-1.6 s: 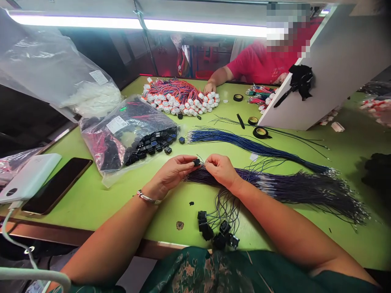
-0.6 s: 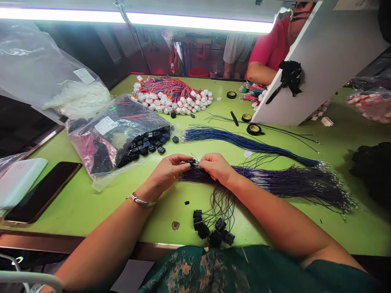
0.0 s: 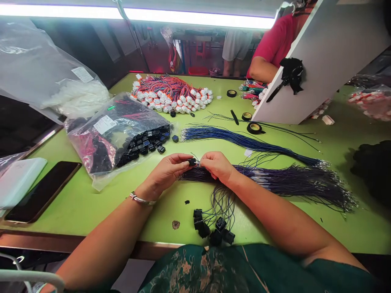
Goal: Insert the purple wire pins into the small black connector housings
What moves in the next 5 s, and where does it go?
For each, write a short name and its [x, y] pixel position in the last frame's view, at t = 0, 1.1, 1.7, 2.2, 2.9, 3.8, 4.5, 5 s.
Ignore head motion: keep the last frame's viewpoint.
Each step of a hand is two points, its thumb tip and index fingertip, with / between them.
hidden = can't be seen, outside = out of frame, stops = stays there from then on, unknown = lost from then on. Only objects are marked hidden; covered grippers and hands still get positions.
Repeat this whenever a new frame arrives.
thin blue wire: hidden hidden hidden hidden [194, 139] [202, 162] stops
left hand: [192, 164]/[192, 157] [199, 168]/[198, 162] [197, 167]/[196, 161] [195, 164]/[195, 158] [192, 164]/[193, 158] [193, 165]/[193, 157] [199, 166]/[199, 159] [199, 166]/[198, 159]
right hand: [201, 163]/[203, 166] [201, 166]/[202, 169] [200, 167]/[200, 167] [202, 152]/[201, 151] [196, 141]/[196, 144] [205, 164]/[204, 167] stops

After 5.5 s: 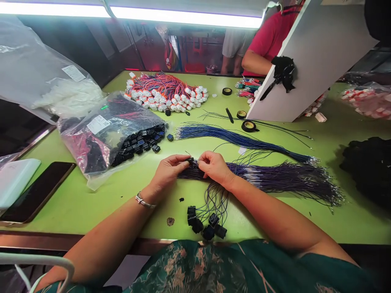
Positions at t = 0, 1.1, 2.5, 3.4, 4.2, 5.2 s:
small black connector housing: [192, 163] [197, 173] [229, 223] stops
small black connector housing: hidden hidden hidden [165, 152] [183, 160] [186, 159]
thin purple wire: hidden hidden [181, 174] [186, 157] [191, 159] [194, 160]
left hand: [191, 163]/[190, 157] [198, 177]/[202, 172] [174, 164]/[181, 160] [171, 155]/[170, 149] [189, 165]/[190, 154] [186, 162]/[187, 154]
right hand: [198, 165]/[199, 165] [206, 157]/[211, 165] [182, 177]/[184, 177] [188, 161]/[191, 161] [192, 162]/[196, 164] [198, 160]/[198, 163]

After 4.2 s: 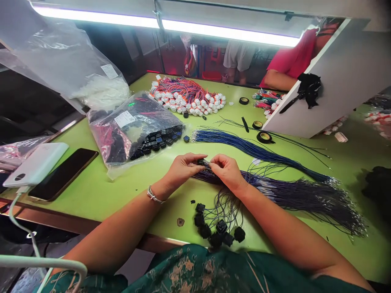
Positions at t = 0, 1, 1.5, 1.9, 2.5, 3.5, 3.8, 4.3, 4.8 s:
right hand: [210, 165]/[212, 168] [214, 164]/[214, 167] [214, 165]/[214, 167] [214, 165]/[214, 168] [212, 166]/[212, 168] [211, 167]/[211, 169] [212, 167]/[210, 168] [218, 159]/[215, 160] [201, 143]/[199, 141]

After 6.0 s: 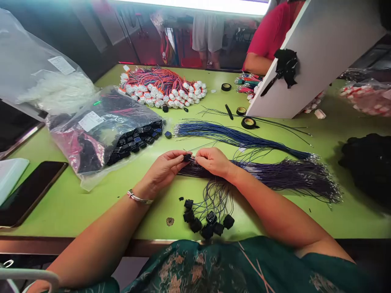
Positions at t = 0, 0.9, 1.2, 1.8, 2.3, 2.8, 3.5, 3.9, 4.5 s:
small black connector housing: [188, 157] [192, 162] [192, 161] [192, 160] [193, 160] [194, 164] [225, 221] [230, 223] [225, 217]
left hand: [186, 156]/[186, 153] [190, 161]/[190, 158] [191, 161]/[191, 157] [190, 160]/[189, 156] [192, 162]/[190, 158] [194, 168]/[195, 166] [225, 232]/[232, 233] [226, 237]/[234, 237] [187, 166]/[189, 172]
right hand: [197, 158]/[198, 165] [199, 162]/[201, 168] [196, 160]/[199, 166] [198, 161]/[198, 163] [198, 161]/[199, 163] [201, 156]/[202, 161] [197, 146]/[197, 148] [187, 178]/[189, 176] [190, 174]/[191, 174]

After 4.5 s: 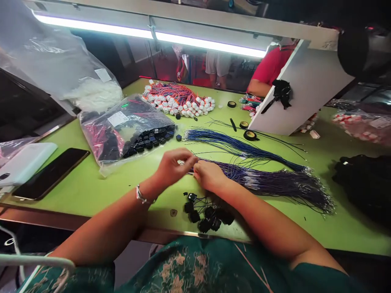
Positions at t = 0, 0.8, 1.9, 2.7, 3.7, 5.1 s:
small black connector housing: hidden hidden [163, 141] [181, 145] [186, 150] [185, 150]
thin purple wire: [192, 169] [185, 169] [184, 152] [193, 150] stops
left hand: [197, 159]/[197, 166] [179, 162]/[184, 162] [171, 141]/[171, 140] [182, 142]/[181, 136] [187, 149]/[188, 147] [187, 152]/[188, 146]
right hand: [196, 173]/[196, 173] [187, 175]/[187, 177] [188, 152]/[185, 154] [195, 147]/[195, 150] [196, 151]/[195, 155] [196, 151]/[195, 154]

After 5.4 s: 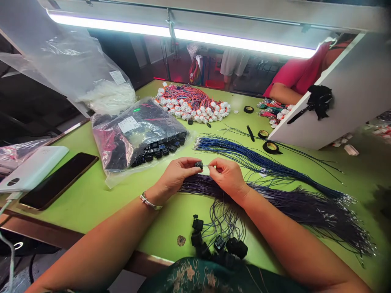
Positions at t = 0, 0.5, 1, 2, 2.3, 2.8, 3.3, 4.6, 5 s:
small black connector housing: [199, 165] [200, 165] [201, 169] [201, 173] [194, 196] [204, 178] [200, 164] [202, 168] [203, 168]
thin purple wire: [207, 166] [207, 167] [208, 169] [206, 172] [202, 197] [210, 180] hidden hidden hidden
thin blue wire: hidden hidden hidden hidden hidden [207, 153] [209, 164] [208, 167] [209, 169]
left hand: [202, 169]/[201, 162] [201, 169]/[201, 161] [205, 173]/[204, 165] [202, 178]/[203, 171] [191, 201]/[199, 197] [204, 183]/[208, 174] [199, 166]/[198, 161] [201, 167]/[200, 163] [204, 170]/[203, 165]
right hand: [211, 167]/[209, 171] [209, 168]/[207, 171] [211, 170]/[209, 173] [207, 172]/[205, 172] [203, 165]/[201, 163] [209, 156]/[209, 160] [212, 165]/[209, 168] [212, 169]/[210, 170] [212, 170]/[211, 172]

